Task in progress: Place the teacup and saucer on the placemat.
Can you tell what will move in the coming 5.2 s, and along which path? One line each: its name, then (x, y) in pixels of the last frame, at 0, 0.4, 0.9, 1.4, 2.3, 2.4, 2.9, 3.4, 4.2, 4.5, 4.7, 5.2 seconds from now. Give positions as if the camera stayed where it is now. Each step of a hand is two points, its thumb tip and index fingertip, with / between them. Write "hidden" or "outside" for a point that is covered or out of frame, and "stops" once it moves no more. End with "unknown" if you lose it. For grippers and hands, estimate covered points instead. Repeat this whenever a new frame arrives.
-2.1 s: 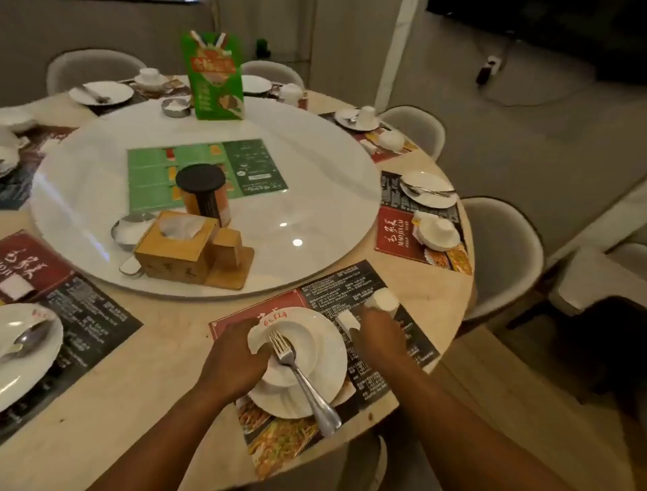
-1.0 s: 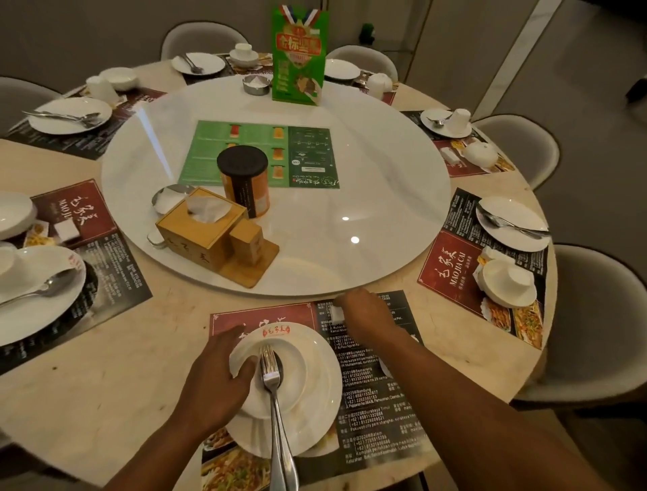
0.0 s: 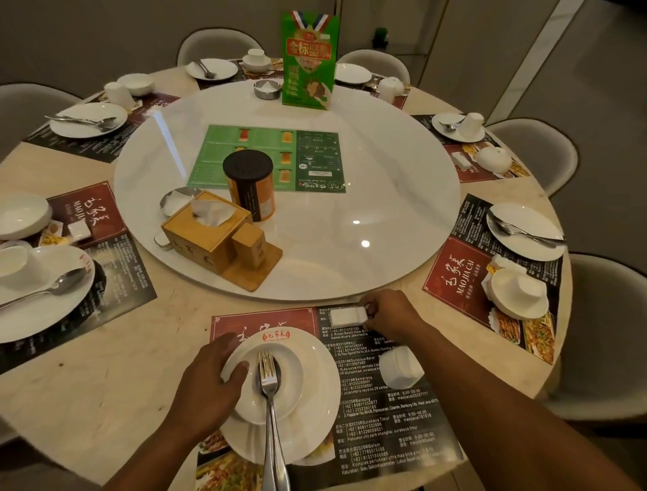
white teacup: (400, 368) (400, 368) (402, 370) (409, 328) (406, 323) stops
white plate with red logo: (280, 396) (280, 396) (280, 396) (280, 396) (280, 396) (280, 396) (280, 396) (279, 393) (326, 399) (331, 399) stops
small white bowl: (268, 383) (268, 383) (268, 383) (268, 383) (268, 383) (268, 383) (268, 383) (266, 382) (317, 388) (322, 388) stops
metal fork: (273, 415) (273, 415) (273, 415) (273, 415) (273, 415) (273, 415) (273, 415) (272, 423) (328, 427) stops
metal spoon: (269, 425) (269, 425) (269, 425) (269, 425) (269, 425) (269, 425) (269, 425) (268, 432) (326, 437) stops
left hand: (248, 362)/(236, 331) (249, 362)/(235, 331) (272, 356)/(260, 321) (290, 359)/(278, 321) (283, 359)/(269, 324) (282, 359)/(268, 324) (272, 364)/(259, 327) (220, 377)/(217, 366) (273, 395)/(285, 380) (278, 401)/(291, 378) (280, 399)/(294, 381) (293, 407)/(286, 394)
right hand: (362, 330)/(359, 307) (365, 328)/(362, 305) (367, 356)/(395, 336) (397, 331)/(417, 307) (382, 332)/(422, 322) (382, 332)/(422, 321) (380, 338)/(428, 320) (334, 389)/(331, 378) (380, 396)/(376, 384) (387, 398)/(381, 384) (386, 397)/(383, 385) (336, 432)/(347, 435)

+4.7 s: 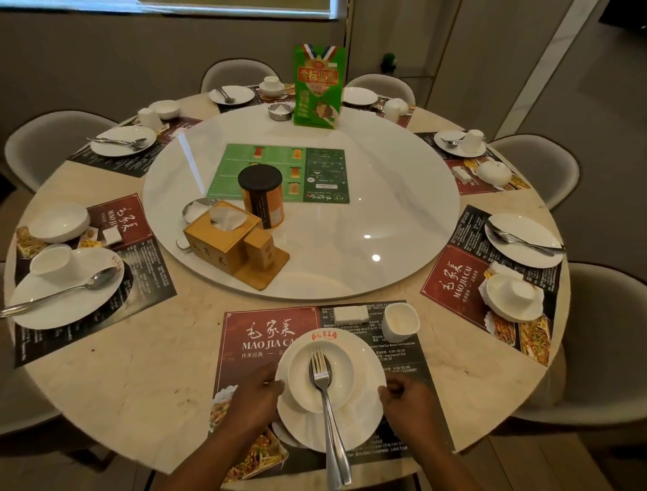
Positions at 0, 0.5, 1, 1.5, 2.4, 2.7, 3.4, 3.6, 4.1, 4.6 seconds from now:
small white bowl: (321, 377) (321, 377) (321, 377) (316, 372) (251, 332) stops
metal fork: (329, 411) (328, 412) (328, 412) (323, 407) (255, 360) (253, 358) (252, 361) (252, 362) (346, 386) (345, 385)
metal spoon: (327, 419) (326, 421) (326, 422) (321, 414) (252, 367) (251, 365) (245, 364) (244, 364) (291, 382) (312, 391)
left hand: (282, 385)/(295, 367) (294, 391)/(288, 380) (303, 390)/(299, 366) (297, 387)/(291, 361) (229, 345)/(226, 325) (229, 344)/(226, 325) (253, 373)/(255, 373) (249, 381)/(257, 377) (294, 403)/(295, 400) (315, 414)/(317, 414)
right hand: (381, 388)/(379, 376) (333, 415)/(343, 418) (328, 407)/(347, 405) (327, 400)/(338, 374) (258, 351)/(261, 333) (256, 351)/(261, 330) (265, 369)/(261, 367) (255, 378)/(255, 372) (351, 398)/(346, 389) (352, 402)/(346, 391)

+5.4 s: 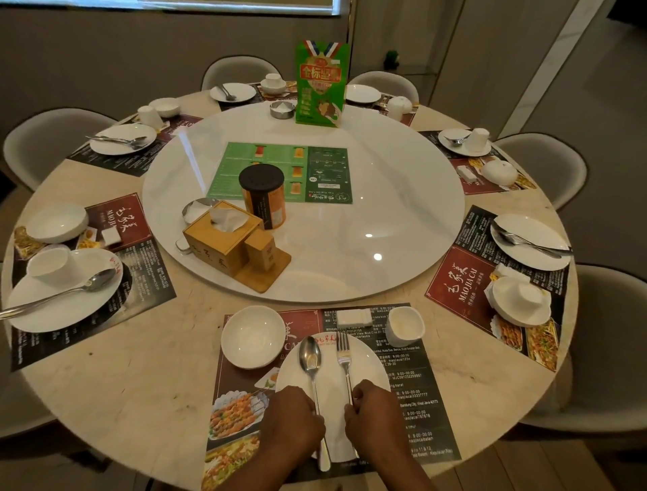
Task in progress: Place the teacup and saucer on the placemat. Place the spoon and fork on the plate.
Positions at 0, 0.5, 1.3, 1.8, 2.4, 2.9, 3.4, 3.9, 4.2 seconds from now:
metal spoon: (315, 397) (314, 398) (314, 397) (313, 400) (312, 400) (314, 382) stops
left hand: (320, 410)/(318, 409) (322, 409)/(310, 392) (320, 400)/(307, 388) (283, 403)/(278, 378) (280, 401)/(273, 380) (398, 419)/(401, 396) (581, 388)/(562, 358) (557, 301)/(538, 283) (536, 266)/(522, 258)
right hand: (345, 401)/(349, 400) (345, 403)/(350, 406) (350, 399)/(352, 396) (387, 402)/(385, 386) (390, 402)/(389, 390) (464, 440)/(463, 428) outside/(638, 387) (633, 317)/(625, 312) (602, 280)/(592, 276)

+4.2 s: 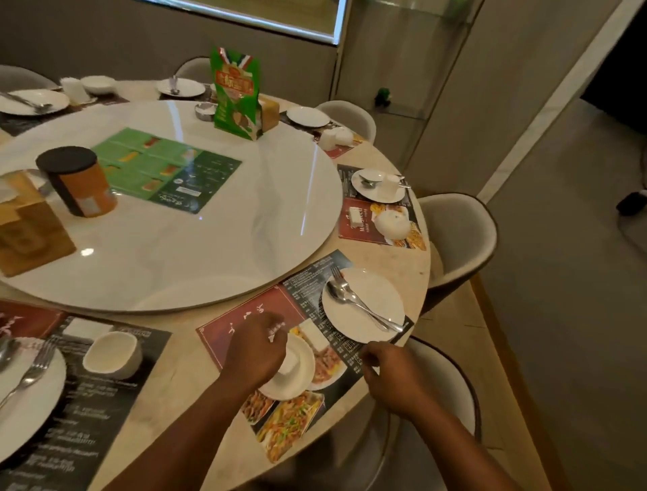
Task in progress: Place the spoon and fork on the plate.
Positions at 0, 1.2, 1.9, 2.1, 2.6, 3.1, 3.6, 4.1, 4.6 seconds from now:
small white wrapped packet: (313, 335) (312, 277) (319, 264) stops
white teacup: (287, 361) hidden hidden hidden hidden (284, 362) (253, 340) (227, 323) (227, 324)
small white bowl: (284, 368) (284, 368) (284, 368) (284, 368) (284, 368) (285, 366) (254, 346) (229, 328) (228, 328)
left hand: (283, 327)/(282, 314) (308, 304)/(302, 287) (307, 305)/(301, 284) (304, 306)/(297, 285) (282, 304)/(273, 284) (252, 349)/(252, 351) (238, 341)/(233, 330) (215, 340)/(205, 314) (288, 334)/(285, 315)
right hand: (360, 365)/(354, 357) (306, 291)/(315, 259) (309, 267)/(332, 245) (309, 271)/(332, 249) (308, 268)/(332, 249) (302, 337)/(287, 328) (273, 329)/(256, 319) (253, 309)/(237, 301) (349, 265)/(342, 261)

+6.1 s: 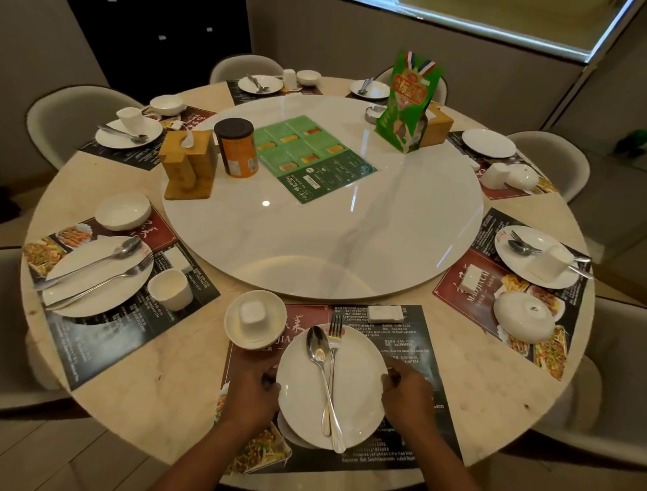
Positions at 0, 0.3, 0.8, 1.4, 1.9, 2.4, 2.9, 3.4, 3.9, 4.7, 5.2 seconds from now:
white teacup: (253, 315) (253, 315) (253, 315) (253, 315) (253, 315) (253, 315) (253, 315) (253, 315) (253, 315) (248, 312) (287, 282)
metal spoon: (326, 385) (325, 385) (325, 385) (327, 383) (322, 383) (314, 387) stops
metal fork: (332, 373) (330, 373) (330, 373) (330, 371) (334, 370) (344, 385) (344, 387) (348, 387) (349, 388) (350, 376) (350, 376)
left hand: (284, 381)/(296, 355) (284, 382)/(293, 356) (283, 382)/(285, 358) (331, 384)/(328, 385) (325, 385)/(325, 383) (317, 383)/(311, 367) (316, 383)/(311, 367) (316, 384)/(312, 367) (315, 385)/(311, 366) (236, 334)/(225, 309) (240, 338)/(225, 310)
right hand: (385, 376)/(382, 361) (384, 376)/(381, 359) (381, 369)/(385, 354) (328, 368)/(338, 358) (334, 366)/(332, 362) (344, 379)/(343, 379) (342, 379)/(342, 373) (347, 380)/(346, 373) (348, 370)/(355, 364) (253, 331)/(241, 293) (290, 291)/(309, 264)

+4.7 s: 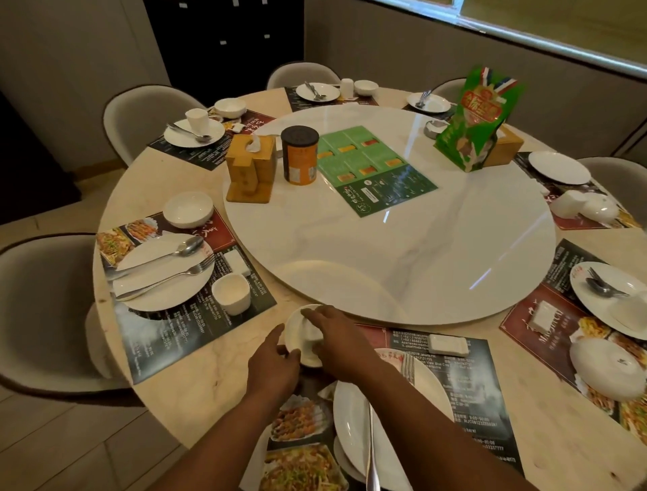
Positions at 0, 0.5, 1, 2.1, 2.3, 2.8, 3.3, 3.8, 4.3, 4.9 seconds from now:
small white wrapped packet: (448, 345) (448, 345) (448, 345) (448, 345) (448, 345) (448, 345) (448, 345) (444, 343) (419, 339) (420, 339)
white teacup: (311, 328) (362, 304) (485, 325) (535, 380) (538, 379) (544, 381) (561, 382) (550, 382) stops
left hand: (297, 349)/(286, 321) (300, 354)/(286, 322) (302, 346)/(279, 318) (505, 416)/(498, 367) (504, 417)/(499, 366) (507, 420)/(499, 365) (497, 414)/(495, 369) (415, 377)/(418, 344) (376, 376)/(378, 344) (374, 379)/(373, 342)
right hand: (314, 347)/(304, 306) (362, 313)/(382, 287) (483, 334)/(471, 317) (481, 390)/(492, 354) (482, 391)/(492, 354) (480, 390)/(488, 355) (480, 395)/(494, 350) (453, 349)/(463, 337) (439, 350)/(436, 338) (435, 345)/(444, 333)

